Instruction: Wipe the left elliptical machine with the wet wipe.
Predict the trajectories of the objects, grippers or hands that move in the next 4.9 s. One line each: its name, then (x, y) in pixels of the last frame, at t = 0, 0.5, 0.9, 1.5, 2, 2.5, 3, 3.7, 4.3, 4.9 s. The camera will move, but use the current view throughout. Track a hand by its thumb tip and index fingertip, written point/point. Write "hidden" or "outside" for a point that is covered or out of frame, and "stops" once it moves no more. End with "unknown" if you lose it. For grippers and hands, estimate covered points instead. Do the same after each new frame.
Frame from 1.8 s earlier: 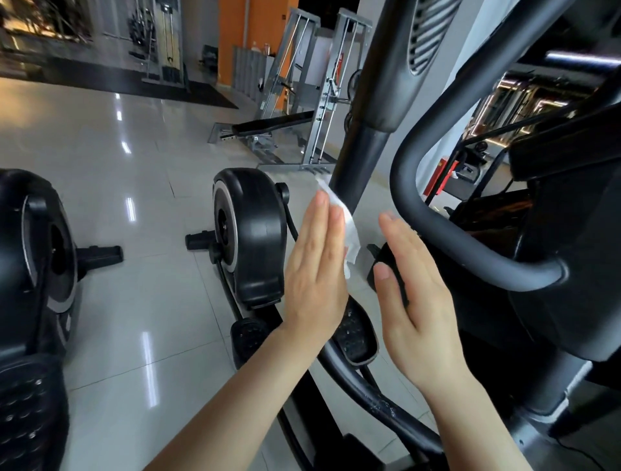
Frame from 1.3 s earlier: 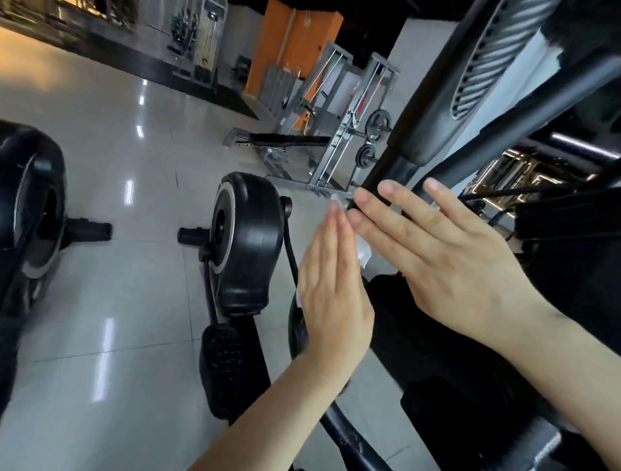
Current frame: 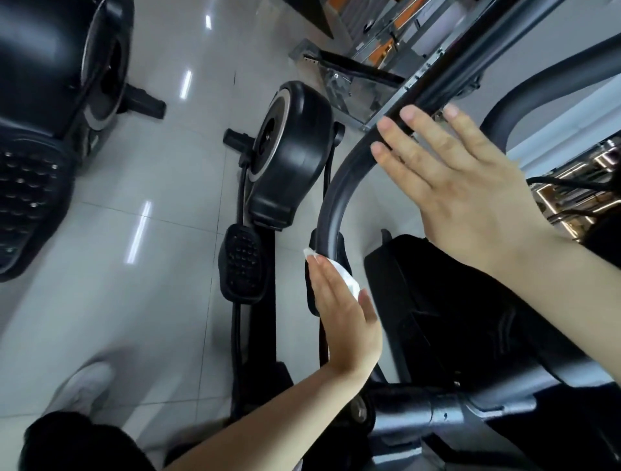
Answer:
white wet wipe: (338, 272) (337, 275) (321, 236) (337, 263) (341, 330) (338, 249) (445, 94) (487, 78) outside outside
left hand: (357, 283)/(315, 258) (318, 258)/(318, 245) (310, 231)/(315, 209) (319, 261)/(343, 220) (311, 287)/(340, 262) (341, 196)/(362, 150) (478, 131)/(446, 79) outside outside outside
right hand: (423, 177)/(387, 131) (318, 317)/(332, 286) (329, 231)/(341, 221) (326, 279)/(343, 262) (341, 365)/(357, 344) (323, 277)/(343, 254) (383, 114)/(455, 100) (507, 66)/(536, 48) outside outside

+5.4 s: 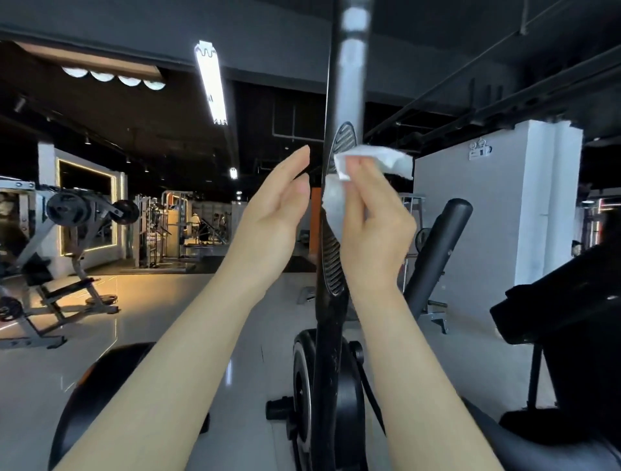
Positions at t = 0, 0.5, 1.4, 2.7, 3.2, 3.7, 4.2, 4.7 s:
white wet wipe: (354, 177) (330, 145) outside (356, 57) (308, 143) (298, 126) (311, 174) (303, 284)
left hand: (303, 177)/(307, 144) (294, 158)/(310, 123) (342, 140)/(317, 100) (315, 167)/(299, 130) (267, 210)/(258, 180) (272, 198)/(274, 173) (263, 228)/(278, 214) (265, 278)/(285, 270)
right hand: (353, 183)/(351, 162) (341, 164)/(328, 159) outside (360, 83)/(339, 60) (291, 179)/(314, 178) (295, 155)/(321, 161) (331, 204)/(329, 215) (326, 298)/(316, 298)

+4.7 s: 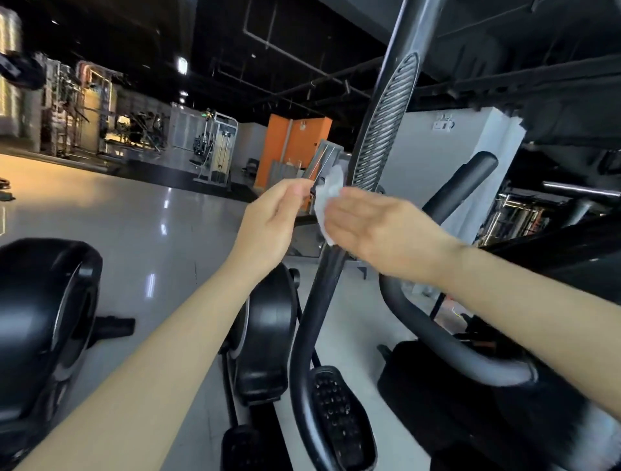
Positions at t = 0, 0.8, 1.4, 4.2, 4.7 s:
white wet wipe: (330, 202) (325, 277) (343, 259) (370, 378) (339, 246)
left hand: (296, 185)/(314, 182) (373, 198)/(352, 160) (366, 204)/(333, 147) (391, 367)/(395, 368) (374, 295)/(392, 282)
right hand: (354, 220)/(339, 218) (330, 303)/(311, 291) (343, 284)/(325, 262) (360, 380)/(369, 387) (326, 250)/(341, 251)

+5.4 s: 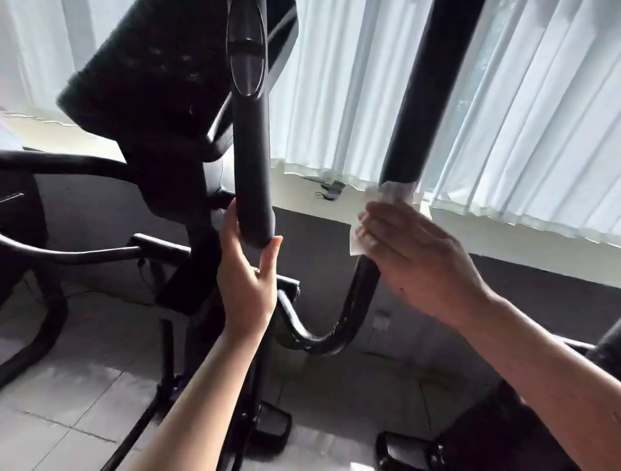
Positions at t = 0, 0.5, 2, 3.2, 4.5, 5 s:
white wet wipe: (378, 214) (370, 230) (307, 320) (294, 312) (324, 335) (333, 328)
left hand: (274, 233)/(232, 202) (276, 235)/(231, 201) (209, 335)/(199, 301) (209, 348)/(190, 298) (251, 360)/(250, 334) (250, 395)/(249, 367)
right hand: (380, 235)/(368, 227) (383, 243)/(367, 233) (299, 346)/(286, 314) (277, 323)/(278, 297) (316, 340)/(296, 330) (321, 349)/(317, 336)

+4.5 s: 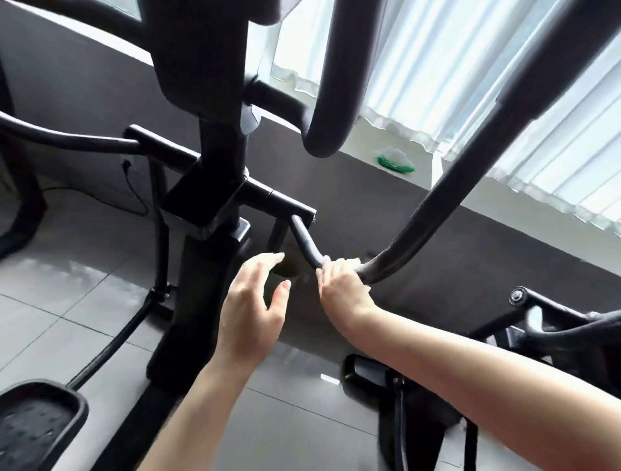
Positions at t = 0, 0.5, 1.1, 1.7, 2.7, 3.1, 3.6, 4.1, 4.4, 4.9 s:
white wet wipe: (351, 266) (360, 261) (411, 234) (406, 292) (290, 240) (328, 259) (364, 262) (426, 207) (498, 169) (491, 195)
left hand: (284, 281)/(282, 254) (278, 314)/(275, 287) (328, 287)/(331, 269) (422, 296)/(389, 256) (285, 241)/(283, 230) (322, 263)/(334, 251) (358, 266)/(365, 248) (423, 221)/(419, 185) (500, 197)/(481, 142) (471, 214)/(477, 174)
right hand: (345, 271)/(320, 258) (346, 280)/(340, 267) (419, 212)/(414, 217) (409, 267)/(403, 270) (389, 308)/(416, 247) (387, 311)/(411, 250) (405, 310)/(411, 251) (462, 259)/(495, 214) (531, 243)/(569, 193) (470, 222)/(512, 192)

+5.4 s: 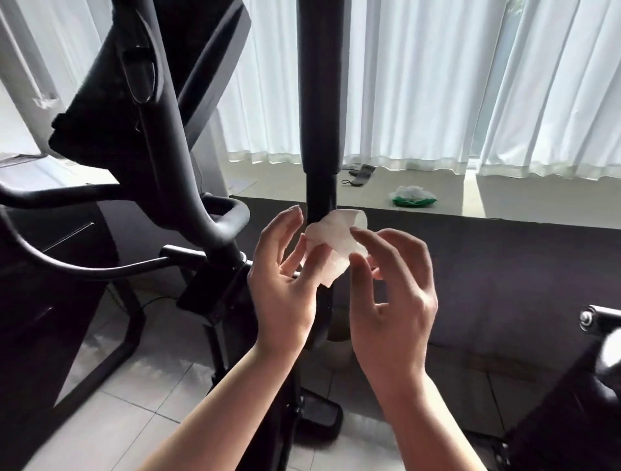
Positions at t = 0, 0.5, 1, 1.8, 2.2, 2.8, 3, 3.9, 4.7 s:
white wet wipe: (336, 241) (323, 219) (323, 330) (335, 216) (331, 126) outside hidden outside (310, 72)
left hand: (328, 244)/(300, 211) (301, 262)/(311, 229) (306, 310)/(320, 295) (277, 173)/(280, 149) (285, 95)/(308, 75) outside outside outside (239, 169)/(247, 145)
right hand: (363, 255)/(358, 231) (317, 221)/(339, 188) (316, 336)/(318, 330) (337, 213)/(337, 193) (334, 162)/(336, 125) outside unknown

